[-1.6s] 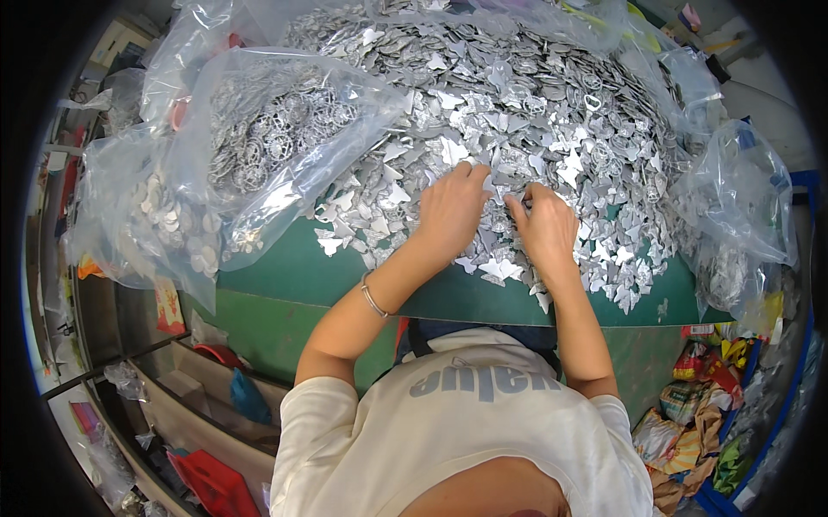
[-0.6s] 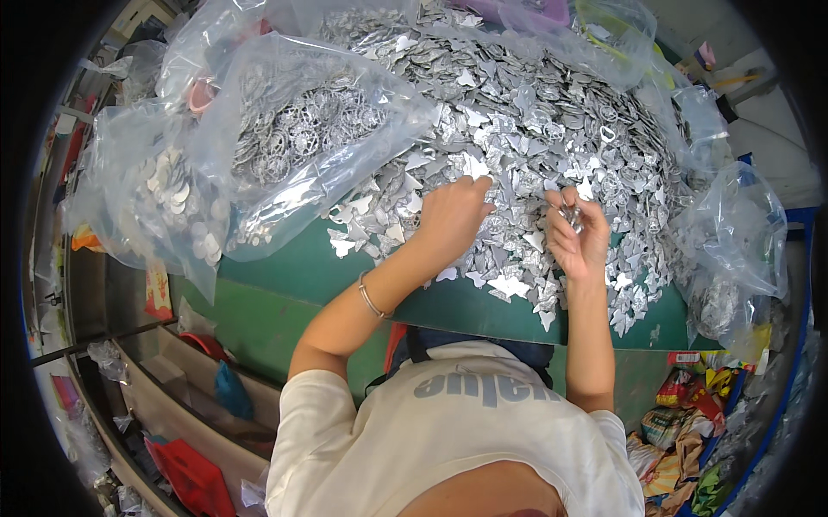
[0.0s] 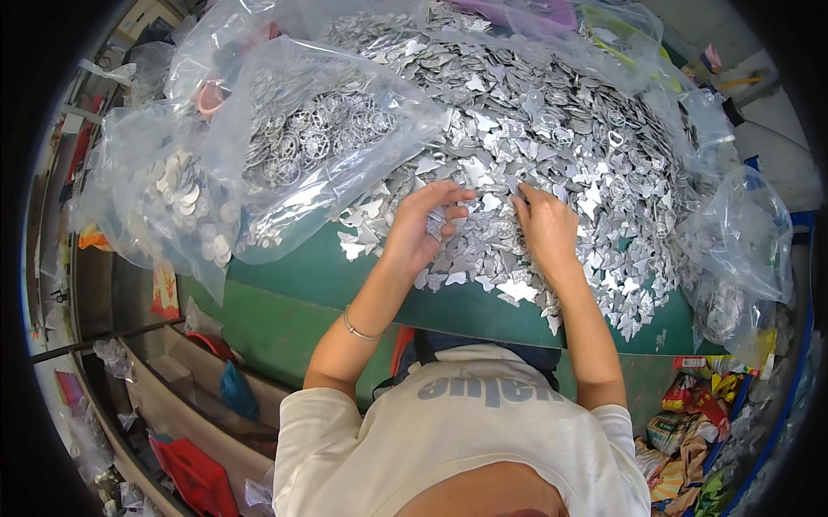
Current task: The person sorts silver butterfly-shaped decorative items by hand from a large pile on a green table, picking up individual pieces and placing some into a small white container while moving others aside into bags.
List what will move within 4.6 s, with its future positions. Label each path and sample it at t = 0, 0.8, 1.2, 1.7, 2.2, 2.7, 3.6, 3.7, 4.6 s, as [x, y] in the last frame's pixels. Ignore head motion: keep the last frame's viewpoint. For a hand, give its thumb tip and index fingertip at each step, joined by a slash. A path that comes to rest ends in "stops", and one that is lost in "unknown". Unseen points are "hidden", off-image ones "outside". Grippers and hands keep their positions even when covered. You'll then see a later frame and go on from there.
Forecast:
handful of silver metal pieces: [436, 222] [437, 164] [443, 181] [471, 182] [450, 188] stops
handful of silver metal pieces: [561, 207] [540, 192] [551, 192] [530, 183] [543, 191] [541, 186] [538, 176] [547, 178] [546, 176]
left hand: [447, 184]/[456, 189] [460, 157]/[459, 166] [462, 167]/[471, 163] [484, 185]/[476, 171] [459, 161]/[471, 163] [491, 185]/[484, 173] [453, 167]/[465, 149] [452, 165]/[462, 151] [447, 148]/[473, 152]
right hand: [519, 200]/[525, 189] [519, 184]/[525, 193] [522, 182]/[534, 189] [511, 186]/[526, 174] [537, 169]/[530, 170] [499, 169]/[517, 156] [528, 160]/[529, 165] [545, 147]/[543, 147] [529, 151]/[523, 147]

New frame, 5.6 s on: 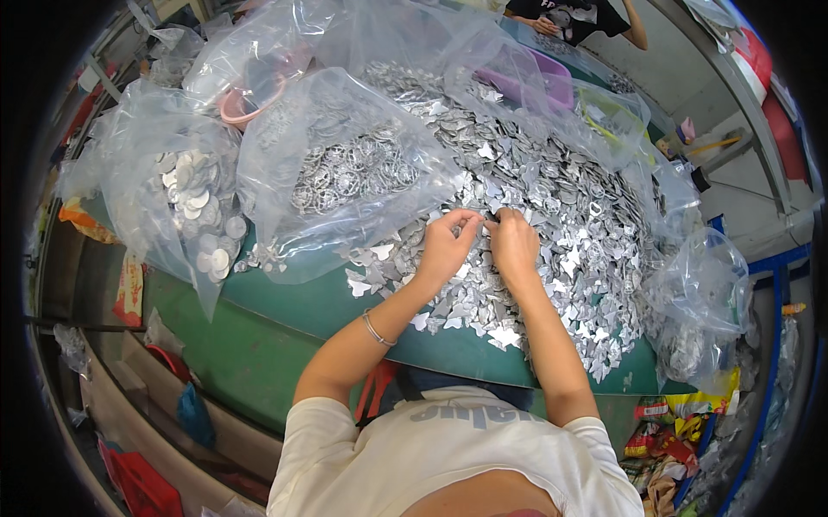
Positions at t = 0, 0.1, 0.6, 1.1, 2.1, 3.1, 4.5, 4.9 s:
handful of silver metal pieces: [458, 229] [457, 227] [449, 222] [450, 224] [454, 224] [474, 242] hidden hidden
left hand: [476, 218]/[479, 218] [474, 216]/[478, 216] [468, 215]/[475, 215] [468, 215]/[473, 214] [467, 218]/[474, 215] [477, 231]/[479, 213] [467, 231]/[476, 217] [476, 249]/[482, 233]
right hand: [492, 221]/[500, 220] [494, 220]/[498, 222] [494, 220]/[500, 221] [486, 223]/[497, 226] [490, 232]/[496, 225] [491, 221]/[481, 215] [521, 172]/[519, 162] [490, 254]/[496, 239]

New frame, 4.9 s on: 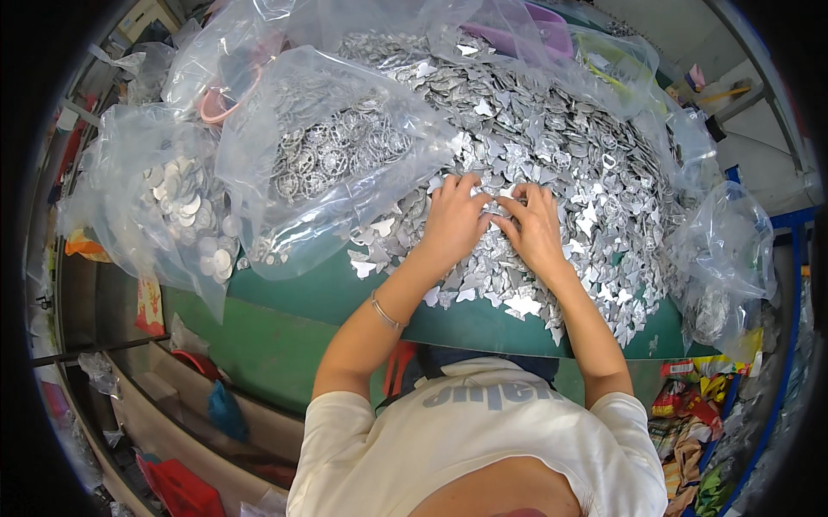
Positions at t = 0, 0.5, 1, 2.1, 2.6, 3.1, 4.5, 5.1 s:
handful of silver butterfly pieces: hidden hidden [516, 262] [538, 233] [516, 225] [540, 231] hidden [524, 207]
left hand: [484, 214]/[489, 196] [482, 200]/[480, 198] [483, 244]/[483, 234] [477, 224]/[472, 205] [480, 210]/[472, 208] [475, 225]/[468, 213] [464, 191]/[461, 189] [469, 209]/[470, 189]
right hand: [499, 217]/[505, 201] [559, 212]/[554, 221] [500, 263]/[510, 256] [539, 205]/[531, 216] [498, 232]/[511, 220] [537, 198]/[526, 201] [484, 213]/[489, 198] [520, 187]/[506, 192]

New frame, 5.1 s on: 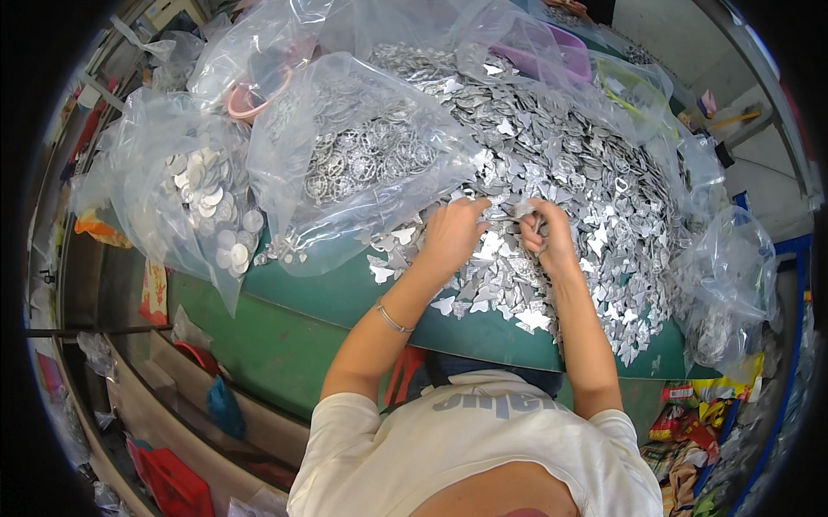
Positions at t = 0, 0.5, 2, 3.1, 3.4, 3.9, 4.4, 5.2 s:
handful of silver butterfly pieces: [538, 225] [534, 225] [532, 236] hidden hidden [582, 257] [534, 245] [491, 245]
handful of silver butterfly pieces: [470, 206] [476, 208] hidden hidden [491, 239] [491, 236] [493, 242] [481, 244]
left hand: [485, 225]/[487, 205] [483, 212]/[481, 199] [466, 190]/[466, 186] [491, 255]/[488, 231] [494, 249]/[488, 235] [495, 242]/[498, 227] [497, 201]/[519, 226] [480, 207]/[494, 213]
right hand: [535, 206]/[522, 210] [530, 209]/[521, 211] [517, 238]/[519, 231] [524, 262]/[532, 248] [534, 253]/[539, 250] [599, 226]/[584, 232] [550, 218]/[537, 223] [491, 245]/[499, 224]

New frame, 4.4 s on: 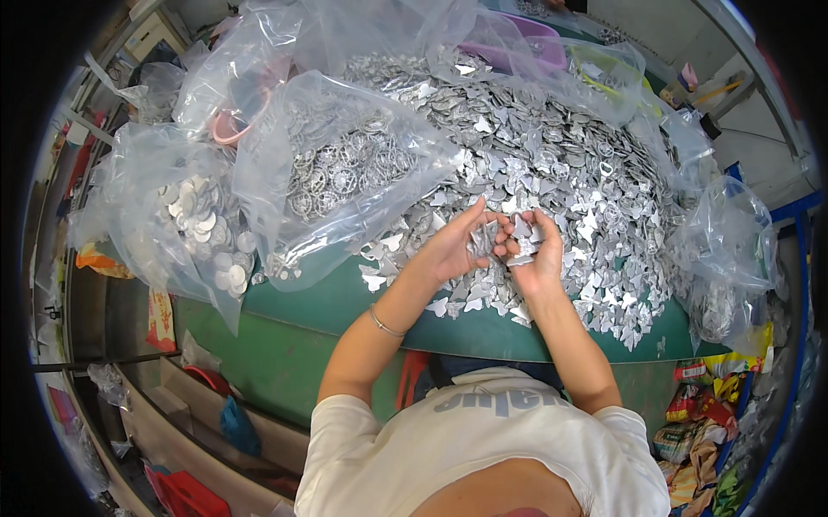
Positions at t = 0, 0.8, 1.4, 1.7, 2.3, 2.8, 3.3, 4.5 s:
handful of silver butterfly pieces: [524, 239] [479, 244] hidden hidden hidden hidden hidden hidden
handful of silver butterfly pieces: [481, 240] [469, 243] [427, 22] hidden hidden hidden hidden hidden
small bunch of silver butterfly pieces: hidden hidden hidden hidden hidden [615, 268] [612, 270] [608, 244]
left hand: [482, 199]/[507, 222] [466, 206]/[481, 211] [442, 13]/[448, 11] [529, 147]/[522, 123] [518, 252]/[526, 237] [494, 237]/[501, 235] [507, 250]/[509, 242] [553, 195]/[547, 182]
right hand: [537, 210]/[525, 217] [478, 244]/[483, 222] [556, 257]/[556, 243] [587, 284]/[588, 274] [570, 253]/[580, 239] [616, 263]/[616, 255] [607, 268]/[614, 263] [603, 252]/[613, 240]

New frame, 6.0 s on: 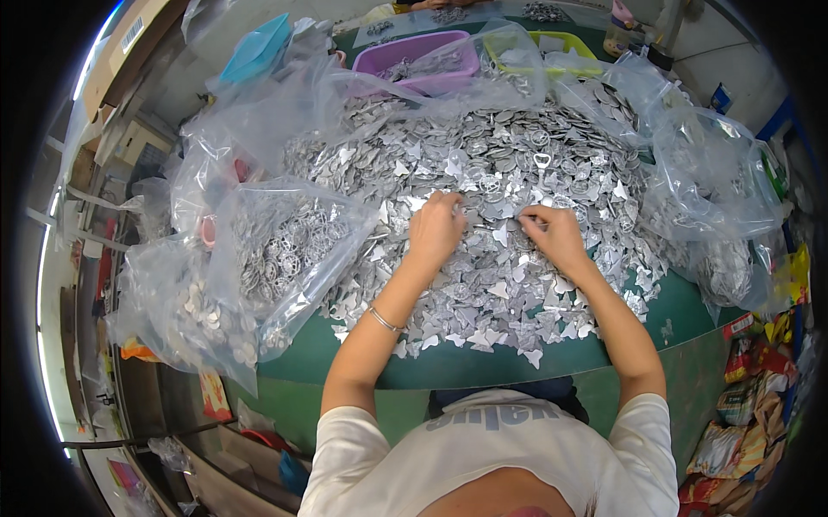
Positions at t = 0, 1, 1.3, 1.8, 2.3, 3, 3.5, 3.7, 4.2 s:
small bunch of silver butterfly pieces: [537, 221] [512, 213] [520, 215] [534, 218] [519, 227] [541, 226] [550, 229] [565, 236] [546, 217]
small bunch of silver butterfly pieces: [457, 208] [431, 235] [426, 236] [416, 238] [433, 250] stops
left hand: [460, 212]/[458, 199] [426, 211]/[438, 208] [443, 217]/[438, 203] [410, 216]/[419, 221] [435, 238]/[441, 226] [448, 222]/[460, 222] [439, 233]/[450, 229] stops
right hand: [522, 219]/[521, 212] [500, 219]/[508, 206] [500, 218]/[509, 205] [519, 206]/[519, 208] [512, 230]/[521, 223] [534, 232]/[538, 223] [543, 219]/[542, 218] [555, 213]/[550, 218] [563, 190]/[536, 192]

